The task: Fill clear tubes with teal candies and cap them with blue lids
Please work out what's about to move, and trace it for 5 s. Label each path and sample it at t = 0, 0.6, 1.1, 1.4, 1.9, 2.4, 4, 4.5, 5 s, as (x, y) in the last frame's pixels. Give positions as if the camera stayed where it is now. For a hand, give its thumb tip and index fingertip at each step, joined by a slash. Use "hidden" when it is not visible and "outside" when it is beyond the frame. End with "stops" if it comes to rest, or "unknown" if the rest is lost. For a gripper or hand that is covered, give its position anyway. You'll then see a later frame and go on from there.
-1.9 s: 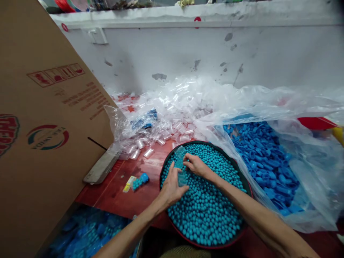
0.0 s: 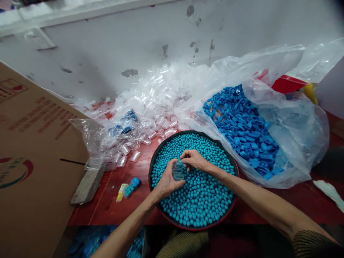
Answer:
bunch of clear plastic tubes: (179, 171) (182, 170) (181, 170) (177, 176) (179, 172) hidden (187, 173) (187, 170) (188, 174)
left hand: (184, 181)/(179, 162) (184, 179)/(178, 156) (178, 182)/(177, 165) (174, 185)/(174, 175) (182, 181)/(179, 167) unknown
right hand: (182, 162)/(180, 161) (183, 162)/(182, 160) (185, 158)/(181, 159) (178, 169)/(175, 172) (179, 161)/(176, 160) (176, 159)/(174, 149) (185, 156)/(180, 153) (188, 155)/(183, 151) (182, 157)/(180, 150)

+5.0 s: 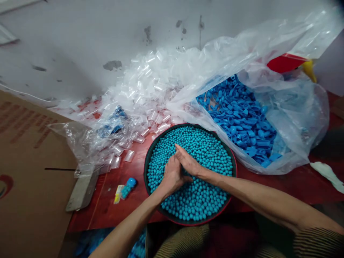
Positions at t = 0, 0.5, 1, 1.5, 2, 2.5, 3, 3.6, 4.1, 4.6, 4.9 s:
bunch of clear plastic tubes: (184, 171) (185, 168) (186, 167) (187, 159) (187, 159) (186, 161) (183, 165) (182, 154) stops
clear candy tube: hidden hidden hidden hidden hidden hidden hidden (179, 171) (187, 169) (180, 178) (182, 181)
left hand: (191, 177)/(184, 155) (191, 179)/(180, 150) (193, 175)/(177, 149) (193, 162)/(177, 145) (197, 161)/(180, 143) (198, 170)/(175, 146) (189, 178)/(172, 154) (184, 170)/(181, 164) (190, 172)/(188, 166) (185, 175)/(185, 168) (185, 176)/(187, 168)
right hand: (176, 154)/(173, 146) (192, 134)/(189, 133) (194, 131)/(189, 135) (192, 136)/(183, 141) (183, 154)/(182, 142) (183, 151)/(178, 148) (193, 163)/(187, 157) (189, 174)/(182, 166) (241, 137)/(239, 132) (214, 158)/(211, 158) (209, 166)/(205, 159)

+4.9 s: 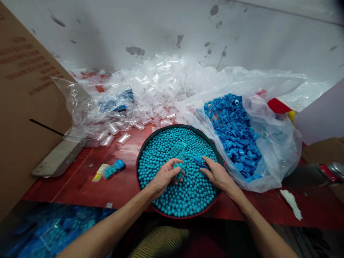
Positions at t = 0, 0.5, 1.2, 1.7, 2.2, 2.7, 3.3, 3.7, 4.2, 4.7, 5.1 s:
clear candy tube: (178, 172) (180, 173) (182, 180) (179, 179) (178, 174) (184, 181) (162, 178) (89, 190) stops
blue plastic lid: (199, 162) (189, 163) (186, 173) (181, 170) (179, 166) (183, 169) (165, 169) (103, 183) stops
clear candy tube: hidden hidden hidden hidden hidden hidden hidden (179, 161) (179, 163) (183, 170) (183, 168)
left hand: (182, 168)/(183, 164) (184, 172)/(184, 163) (186, 179)/(189, 168) (183, 172)/(184, 166) (182, 171)/(182, 158) (186, 171)/(186, 164) (162, 172)/(163, 162) (157, 163)/(158, 155) (181, 168)/(183, 162) (186, 166)/(185, 165) (189, 168)/(188, 165)
right hand: (202, 168)/(200, 161) (193, 165)/(186, 157) (190, 175)/(181, 170) (188, 167)/(182, 167) (180, 180)/(182, 160) (180, 188)/(183, 167) (175, 192)/(178, 167) (189, 164)/(187, 159) (184, 161)/(183, 163) (192, 166)/(191, 164) (189, 162)/(186, 164)

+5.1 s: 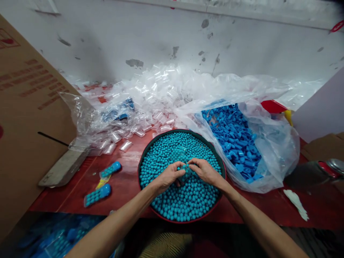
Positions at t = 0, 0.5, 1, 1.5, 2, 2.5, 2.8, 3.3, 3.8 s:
clear candy tube: (183, 172) (185, 169) (184, 174) (183, 173) (183, 176) (182, 174) (181, 177) (184, 179) (183, 179)
blue plastic lid: hidden hidden hidden (224, 150) (212, 149) (185, 166) (183, 168) (186, 171) (185, 171)
left hand: (189, 171)/(188, 168) (187, 170)/(188, 164) (188, 170)/(187, 167) (187, 170)/(185, 167) (188, 172)/(187, 170) (185, 170)/(186, 161) (184, 171)/(186, 165) stops
right hand: (189, 166)/(186, 167) (194, 168)/(187, 162) (229, 157)/(226, 148) (225, 154)/(223, 149) (211, 155)/(210, 152) (194, 172)/(186, 167) (193, 176)/(184, 174) (192, 175)/(187, 173) (192, 175)/(187, 175)

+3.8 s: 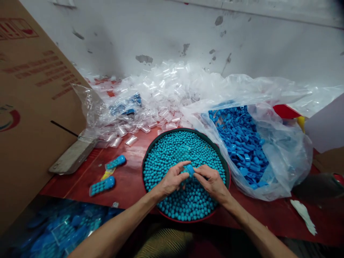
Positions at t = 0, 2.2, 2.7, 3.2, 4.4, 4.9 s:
clear candy tube: (187, 178) hidden hidden hidden (132, 149) (132, 149)
blue plastic lid: (189, 170) hidden hidden hidden (132, 143) (132, 143)

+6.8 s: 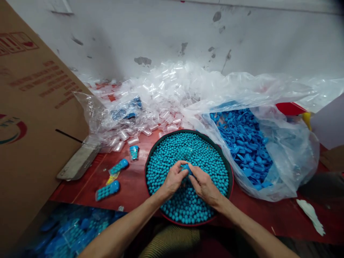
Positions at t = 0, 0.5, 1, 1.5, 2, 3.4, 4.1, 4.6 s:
clear candy tube: (185, 178) (188, 175) (188, 182) (145, 168) (121, 150) stops
blue plastic lid: (185, 168) (190, 165) (187, 170) (147, 159) (126, 152) stops
left hand: (190, 170)/(189, 166) (191, 171)/(190, 160) (191, 172)/(191, 166) (147, 162)/(147, 155) (179, 152)/(177, 145) (187, 169)/(186, 163) (190, 169)/(189, 156) (189, 171)/(191, 158)
right hand: (192, 177)/(186, 166) (194, 170)/(192, 163) (183, 185)/(188, 164) (187, 185)/(187, 167) (228, 148)/(229, 144) (199, 170)/(191, 161) (195, 165)/(190, 168) (195, 169)/(191, 164)

